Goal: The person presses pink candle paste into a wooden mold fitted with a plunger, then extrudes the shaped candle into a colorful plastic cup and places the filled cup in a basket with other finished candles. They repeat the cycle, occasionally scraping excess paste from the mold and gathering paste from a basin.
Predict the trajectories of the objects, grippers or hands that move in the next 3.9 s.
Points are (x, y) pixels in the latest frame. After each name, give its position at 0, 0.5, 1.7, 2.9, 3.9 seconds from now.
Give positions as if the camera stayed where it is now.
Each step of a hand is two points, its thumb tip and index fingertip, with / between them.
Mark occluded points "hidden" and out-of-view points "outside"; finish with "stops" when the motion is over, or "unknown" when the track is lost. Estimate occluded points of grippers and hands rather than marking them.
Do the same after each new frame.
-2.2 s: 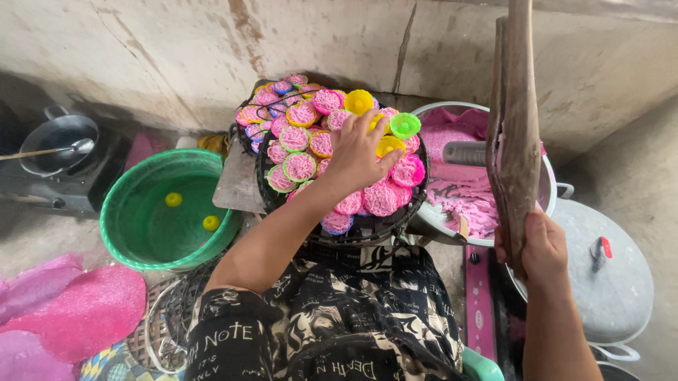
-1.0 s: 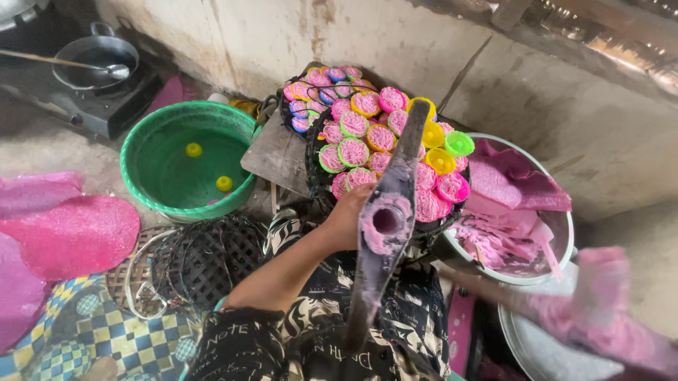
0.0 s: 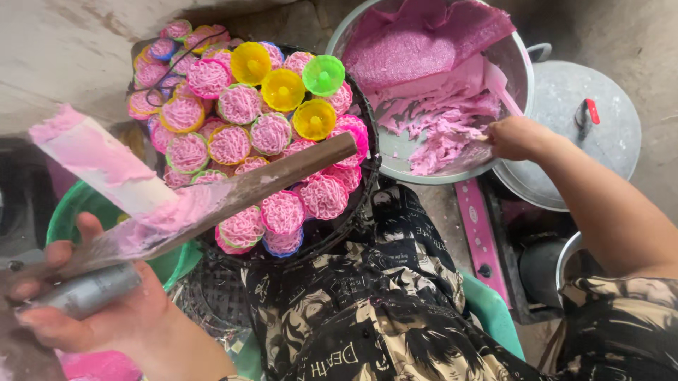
wooden press mold with metal tube: (27, 328) (79, 260) (268, 260) (263, 282) (272, 258)
wooden plunger with white peg: (169, 220) (195, 207) (327, 280) (266, 339) (337, 321)
long spatula with wooden handle: (479, 140) (498, 136) (475, 138) (335, 279) (331, 218)
left hand: (39, 313)/(40, 278) (47, 281)/(68, 221) (294, 278)/(282, 243) (254, 292)/(235, 269) (276, 269)/(259, 250)
right hand: (492, 145)/(492, 141) (494, 144)/(495, 147) (510, 163)/(492, 139) (362, 317)/(366, 319) (350, 248)/(341, 231)

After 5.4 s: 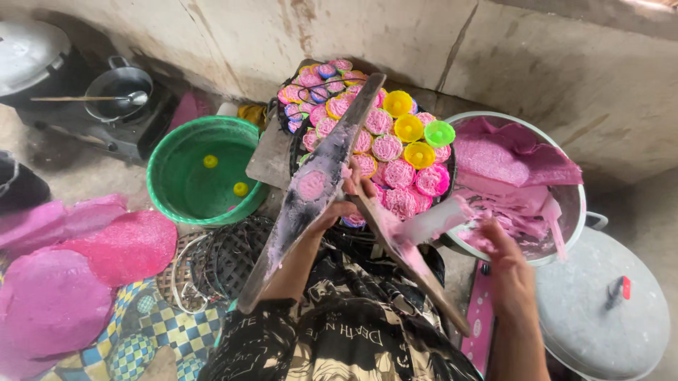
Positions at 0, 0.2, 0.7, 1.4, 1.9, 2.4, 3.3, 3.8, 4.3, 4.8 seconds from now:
wooden press mold with metal tube: (310, 186) (341, 191) (379, 209) (408, 189) (440, 148) (538, 223) (476, 183) (478, 180) (473, 143) (456, 138)
wooden plunger with white peg: (400, 241) (424, 255) (447, 208) (483, 157) (493, 132) (648, 210) (511, 169) (515, 164) (507, 125) (481, 122)
left hand: (358, 212)/(351, 190) (377, 222)/(380, 192) (387, 214)/(392, 186) (401, 196)/(405, 171) (441, 163)/(432, 140) (537, 60)/(591, 40) (442, 62)/(463, 70) (437, 55)/(469, 61) (437, 20)/(459, 33) (413, 28)/(425, 45)
right hand: (513, 253)/(486, 226) (476, 250)/(412, 269) (479, 210)/(448, 196) (439, 241)/(499, 166) (494, 211)/(476, 169) outside/(552, 285) (558, 241)/(523, 236) (571, 242)/(528, 249) (560, 166)/(515, 190) (532, 166)/(516, 191)

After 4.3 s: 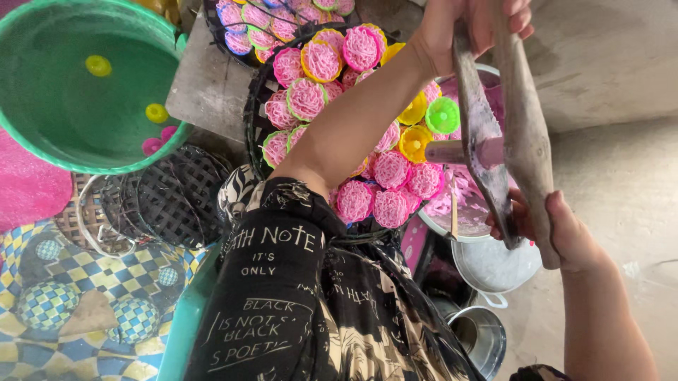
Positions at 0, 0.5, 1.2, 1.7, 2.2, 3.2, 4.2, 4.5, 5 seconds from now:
wooden press mold with metal tube: (482, 151) (458, 130) (452, 139) (469, 122) (243, 189) (214, 189) (413, 240) (420, 267) (325, 251)
wooden plunger with white peg: (527, 143) (492, 118) (478, 126) (495, 119) (219, 180) (172, 185) (376, 313) (506, 327) (509, 272)
long spatula with wooden handle: (454, 212) (454, 212) (454, 212) (454, 212) (454, 212) (454, 212) (454, 212) (454, 212) (450, 198)
left hand: outside outside outside/(444, 3) (445, 144)/(475, 101) (254, 176)/(243, 150) (202, 182)/(198, 161) (392, 259)/(410, 252) (404, 265)/(401, 257) (378, 269)/(383, 248)
right hand: (560, 196)/(499, 191) (523, 172)/(497, 189) (508, 179)/(491, 187) (517, 183)/(477, 182) (415, 164)/(422, 161) (421, 156)/(412, 145) (389, 309)/(391, 302) (518, 309)/(540, 303) (571, 311)/(595, 292)

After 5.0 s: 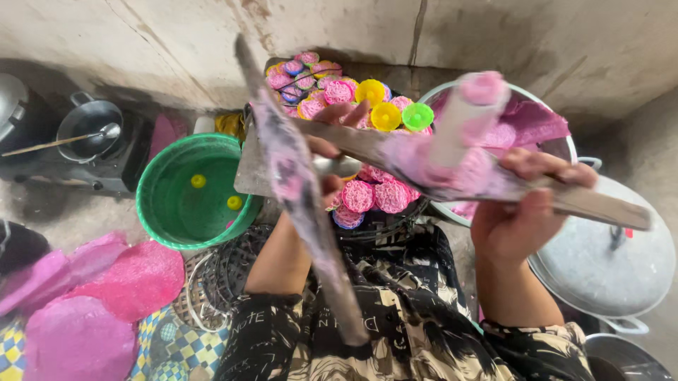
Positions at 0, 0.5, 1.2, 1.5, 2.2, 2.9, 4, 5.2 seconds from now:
wooden press mold with metal tube: (289, 178) (225, 171) (240, 123) (242, 113) (250, 128) (440, 193) (338, 191) (296, 207)
wooden plunger with white peg: (450, 169) (348, 157) (348, 156) (346, 153) (356, 164) hidden (340, 260) (333, 267)
long spatula with wooden handle: (486, 200) (483, 194) (558, 178) (553, 162) (526, 175) (508, 183) (412, 203) (402, 169)
left hand: (340, 193)/(332, 170) (265, 168)/(251, 151) (266, 137)/(258, 123) (269, 130)/(256, 117) (283, 148)/(273, 132) (444, 206)/(438, 178) (338, 205)/(331, 179) (302, 217)/(293, 185)
right hand: (545, 197)/(569, 176) (471, 202)/(488, 198) (562, 179)/(561, 186) (538, 158)/(539, 169) (525, 177)/(527, 185) (519, 206)/(512, 191) (432, 204)/(407, 190) (444, 173)/(453, 160)

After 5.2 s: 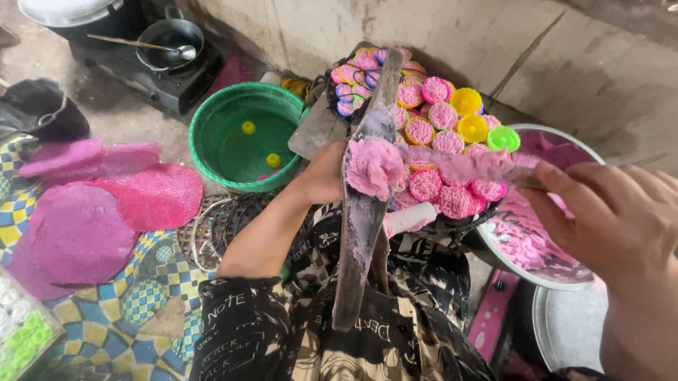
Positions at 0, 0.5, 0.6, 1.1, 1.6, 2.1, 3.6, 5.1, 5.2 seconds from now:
wooden press mold with metal tube: (369, 175) (399, 196) (407, 193) (433, 189) (389, 162) (381, 152) (371, 209) (291, 208) (293, 210)
wooden plunger with white peg: (381, 243) (368, 246) (373, 247) (402, 247) (408, 257) (401, 238) (402, 184) (235, 184) (234, 184)
long spatula with wooden handle: (503, 173) (464, 198) (448, 201) (479, 178) (454, 210) (452, 228) (513, 253) stops
left hand: (372, 186)/(373, 154) (397, 207)/(400, 174) (405, 207)/(406, 176) (422, 197)/(427, 166) (391, 173)/(387, 150) (384, 167)/(386, 147) (368, 228)/(377, 202) (299, 188)/(314, 183) (299, 191)/(313, 186)
right hand: (540, 192)/(561, 181) (508, 206)/(496, 195) (487, 211)/(469, 195) (489, 206)/(498, 195) (460, 221)/(472, 212) (472, 236)/(479, 221) (397, 265)/(427, 203) (491, 214)/(479, 217) (483, 220)/(468, 224)

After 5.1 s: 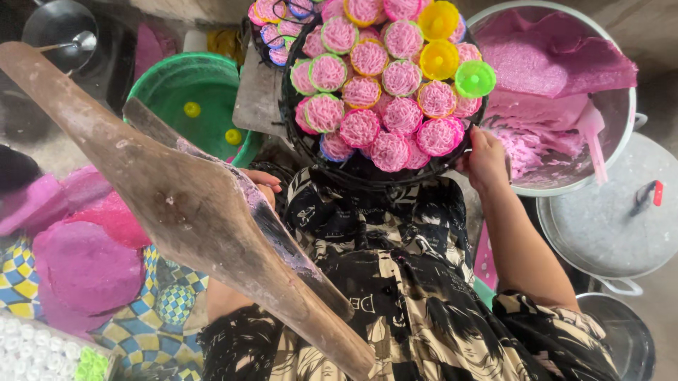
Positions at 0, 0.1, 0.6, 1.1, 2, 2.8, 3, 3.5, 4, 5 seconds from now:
wooden press mold with metal tube: (254, 206) (256, 207) (263, 211) (269, 211) (294, 208) (207, 113) (202, 112) (202, 112) (205, 98) (421, 152)
wooden plunger with white peg: (180, 206) (179, 207) (188, 199) (202, 210) (233, 202) (255, 209) (259, 211) (258, 213) (272, 211) (530, 115)
black basket of filled cups: (383, 93) (385, 87) (386, 89) (384, 91) (377, 107) stops
yellow plastic cup: (439, 20) (439, 20) (439, 20) (439, 20) (437, 139) (435, 135) (439, 125) (440, 132) (448, 137) (442, 126)
left hand: (253, 185)/(269, 168) (253, 187)/(270, 172) (263, 182)/(283, 173) (265, 184)/(288, 180) (282, 186)/(304, 190) (287, 184)/(314, 184) (288, 186)/(315, 185) (289, 190)/(315, 182) (268, 187)/(289, 169) (408, 187)/(407, 126)
right hand: (476, 128)/(464, 136) (468, 139)/(453, 149) (498, 142)/(471, 143) (466, 140)/(451, 144) (446, 171)/(448, 156) (425, 166)/(421, 142) (423, 158)/(422, 147) (439, 149)/(435, 138) (453, 160)/(454, 154) (514, 263)/(453, 170)

